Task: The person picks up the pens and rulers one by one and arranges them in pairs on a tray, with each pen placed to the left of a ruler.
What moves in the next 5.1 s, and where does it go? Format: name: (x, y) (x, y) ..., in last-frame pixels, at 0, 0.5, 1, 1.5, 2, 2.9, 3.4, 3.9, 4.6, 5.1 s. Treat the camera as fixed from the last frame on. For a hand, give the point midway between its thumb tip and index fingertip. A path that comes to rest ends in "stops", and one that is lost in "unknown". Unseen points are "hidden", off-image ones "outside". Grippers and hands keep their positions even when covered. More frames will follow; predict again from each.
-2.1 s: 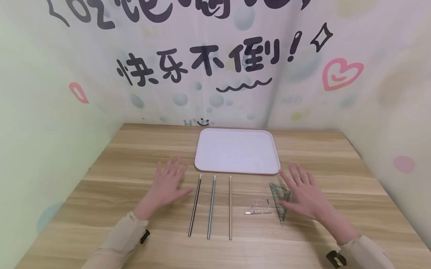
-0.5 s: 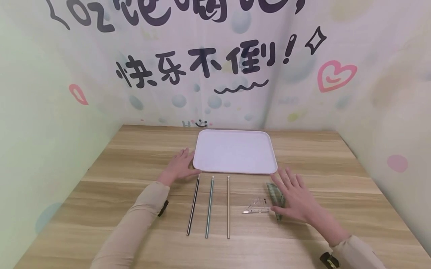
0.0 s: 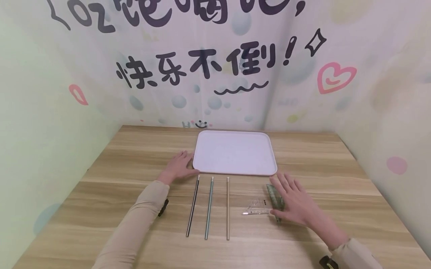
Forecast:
right hand: (270, 194) (269, 196) (268, 196) (266, 196) (265, 196) (259, 197) (252, 196) (243, 195) (234, 196) (229, 199)

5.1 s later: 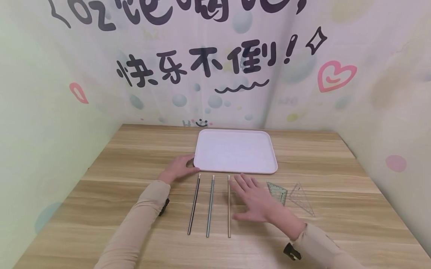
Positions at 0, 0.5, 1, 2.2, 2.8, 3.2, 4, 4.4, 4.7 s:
right hand: (230, 197) (226, 201) (220, 205) (206, 210) (199, 212) (195, 213) (196, 209) (196, 210) (196, 216)

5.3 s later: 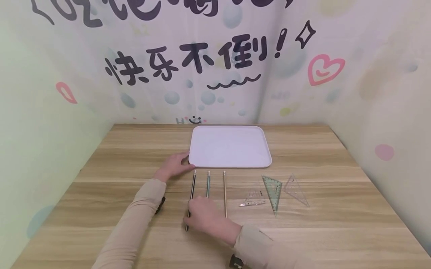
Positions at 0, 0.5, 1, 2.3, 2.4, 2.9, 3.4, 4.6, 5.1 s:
black pencil: (191, 200) (191, 199) (192, 199) (192, 199) (192, 199) (190, 199) (189, 200) (194, 207) (200, 197)
right hand: (189, 218) (189, 219) (190, 217) (192, 218) (192, 218) (188, 218) (188, 218) (198, 226) (206, 218)

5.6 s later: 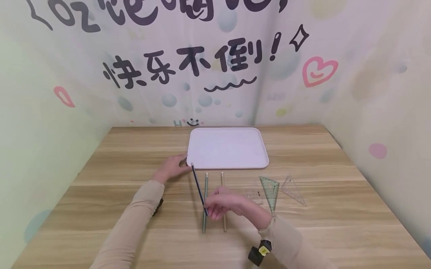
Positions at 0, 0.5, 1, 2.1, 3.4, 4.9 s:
black pencil: (199, 190) (194, 185) (192, 179) (189, 170) (193, 165) (199, 159)
right hand: (205, 209) (199, 203) (197, 197) (192, 187) (193, 179) (198, 174)

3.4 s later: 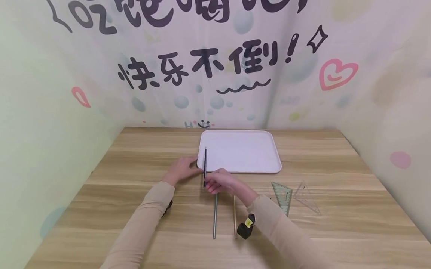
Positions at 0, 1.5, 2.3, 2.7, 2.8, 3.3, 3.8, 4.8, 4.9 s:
black pencil: (205, 167) (210, 162) (209, 157) (208, 154) (209, 153) (211, 150) (209, 150) stops
right hand: (204, 182) (209, 177) (208, 171) (207, 169) (208, 168) stops

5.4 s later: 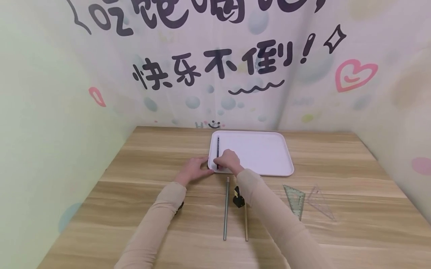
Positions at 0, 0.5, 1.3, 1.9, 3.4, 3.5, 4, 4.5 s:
right hand: (218, 164) (217, 164) (217, 163) (219, 162) (227, 167) (228, 167) (229, 165) (232, 170)

